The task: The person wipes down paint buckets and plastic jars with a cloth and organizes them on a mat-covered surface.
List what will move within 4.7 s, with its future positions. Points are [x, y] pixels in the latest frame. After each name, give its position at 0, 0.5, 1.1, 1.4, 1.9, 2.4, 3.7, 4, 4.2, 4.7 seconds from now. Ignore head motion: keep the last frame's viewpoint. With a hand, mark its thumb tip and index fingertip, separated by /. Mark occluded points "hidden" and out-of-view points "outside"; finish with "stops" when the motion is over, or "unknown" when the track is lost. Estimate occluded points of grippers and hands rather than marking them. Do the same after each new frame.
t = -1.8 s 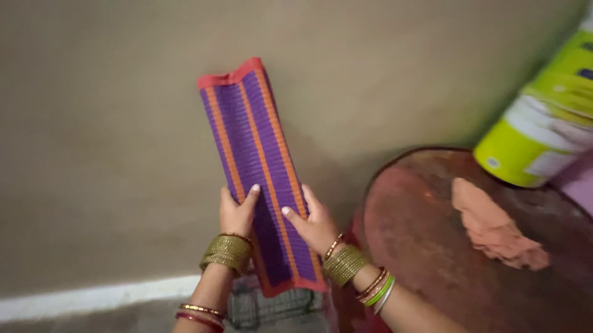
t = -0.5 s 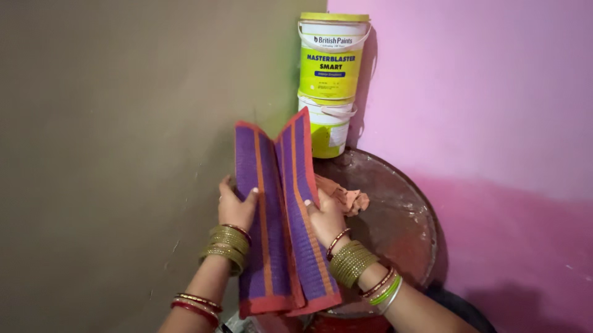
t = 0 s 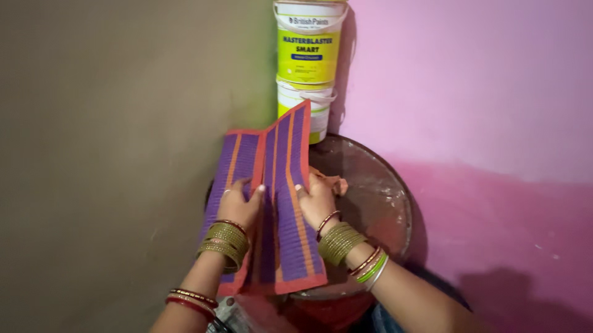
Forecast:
purple mat with orange stripes: [267, 203] [247, 204] [267, 214] [276, 210] [291, 214] [286, 202] [273, 216] [262, 214] [265, 217] [274, 218]
peach cloth: [332, 182] [332, 182] [312, 179] [313, 171] [361, 147] [313, 182] [314, 199] [317, 210] [317, 210] [325, 208]
left hand: [263, 187]/[247, 178] [264, 183]/[265, 184] [257, 190]/[261, 193] [269, 188]/[265, 189] [332, 180]/[325, 181] [305, 211]/[305, 190] [266, 206]/[254, 188] [297, 214]/[285, 198] [304, 214]/[291, 199] [313, 216]/[305, 199]
right hand: [297, 185]/[296, 176] [284, 213]/[285, 199] [308, 200]/[303, 180] [320, 175]/[321, 169] [374, 153]/[374, 146] [324, 191]/[321, 182] [298, 212]/[309, 189] [340, 198]/[346, 181] [349, 205]/[349, 200] [336, 211]/[336, 197]

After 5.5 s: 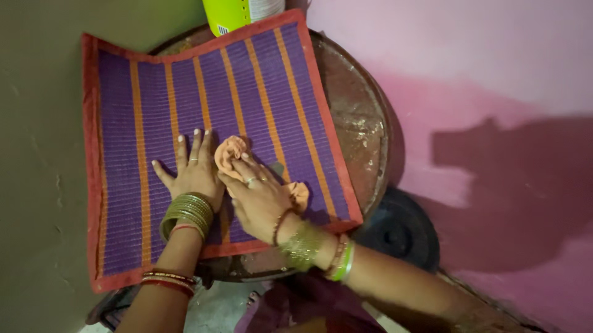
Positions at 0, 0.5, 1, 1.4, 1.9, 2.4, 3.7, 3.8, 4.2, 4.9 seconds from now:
purple mat with orange stripes: [211, 148] [203, 147] [206, 149] [199, 151] [206, 153] [204, 158] [199, 170] [190, 183] [197, 209] [197, 209]
peach cloth: [243, 165] [303, 151] [290, 91] [220, 104] [192, 117] [154, 101] [154, 190] [143, 196] [187, 194] [187, 194]
left hand: [218, 165]/[206, 134] [219, 153]/[203, 133] [214, 153]/[196, 135] [206, 155]/[190, 136] [165, 157]/[158, 154] [149, 174]/[142, 153] [107, 181]/[102, 169] [97, 201]/[85, 186] [72, 306]/[51, 290] outside
right hand: [234, 194]/[220, 166] [283, 167]/[277, 144] [290, 113]/[280, 90] [244, 127]/[210, 109] [215, 134]/[190, 129] [165, 118]/[143, 98] [167, 222]/[162, 213] [154, 231]/[139, 214] [86, 317]/[70, 308] outside

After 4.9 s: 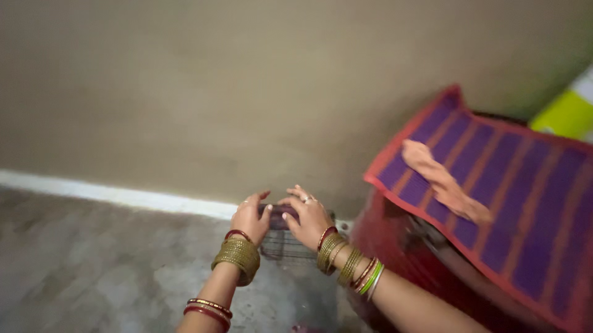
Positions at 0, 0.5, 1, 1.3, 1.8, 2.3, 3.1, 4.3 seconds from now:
left hand: [269, 207]/[267, 192] [151, 263]/[143, 246] outside outside outside outside outside outside
right hand: [286, 216]/[281, 202] [173, 265]/[166, 255] outside outside outside outside outside outside

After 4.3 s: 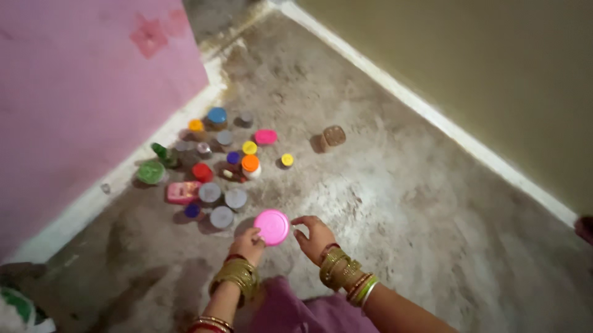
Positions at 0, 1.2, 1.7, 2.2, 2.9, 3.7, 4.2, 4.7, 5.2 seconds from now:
floral plastic jar with pink lid: [271, 228] [302, 235] [305, 236] [318, 209] [424, 248] outside outside outside outside
left hand: [263, 239]/[259, 230] [290, 242]/[279, 238] [291, 239]/[280, 231] [297, 203]/[290, 190] [425, 205]/[412, 193] outside outside outside outside
right hand: [295, 233]/[294, 222] [311, 226]/[321, 221] [318, 224]/[325, 226] [341, 201]/[345, 206] [473, 254]/[457, 260] outside outside outside outside

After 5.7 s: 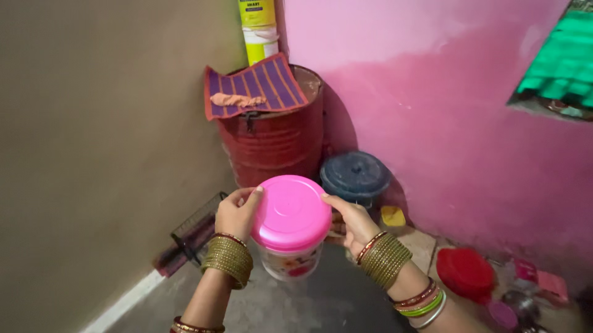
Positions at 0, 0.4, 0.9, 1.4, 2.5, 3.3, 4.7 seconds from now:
floral plastic jar with pink lid: [290, 226] [285, 172] [279, 118] [267, 79] [251, 75] [269, 86] [269, 86]
left hand: [259, 188]/[255, 192] [259, 139]/[257, 144] [255, 89]/[251, 96] [242, 48]/[240, 57] [231, 61]/[228, 62] [204, 111]/[202, 110] [151, 255]/[149, 255]
right hand: [326, 198]/[321, 207] [309, 142]/[308, 152] [301, 86]/[300, 95] [286, 49]/[286, 57] [263, 50]/[266, 58] [220, 99]/[222, 100] [155, 238]/[157, 228]

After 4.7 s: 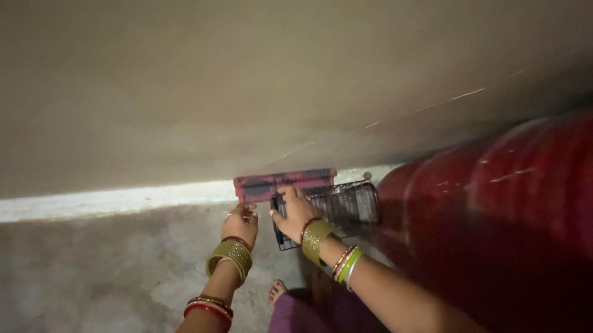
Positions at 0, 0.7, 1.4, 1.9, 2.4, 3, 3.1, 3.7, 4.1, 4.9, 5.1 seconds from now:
red and black patterned mat: [284, 184] [284, 184] [293, 186] [226, 200] [212, 220] [310, 196] [316, 194] [425, 234] outside outside outside
left hand: [255, 214]/[252, 207] [257, 215]/[250, 197] [250, 204]/[254, 198] [192, 226]/[205, 212] [175, 206]/[179, 187] [288, 129]/[303, 135] [345, 137]/[333, 103] unknown
right hand: [272, 212]/[283, 191] [269, 207]/[271, 184] [263, 203]/[267, 191] [238, 229]/[240, 195] [186, 295]/[185, 227] [334, 232]/[326, 180] [386, 198]/[383, 154] unknown

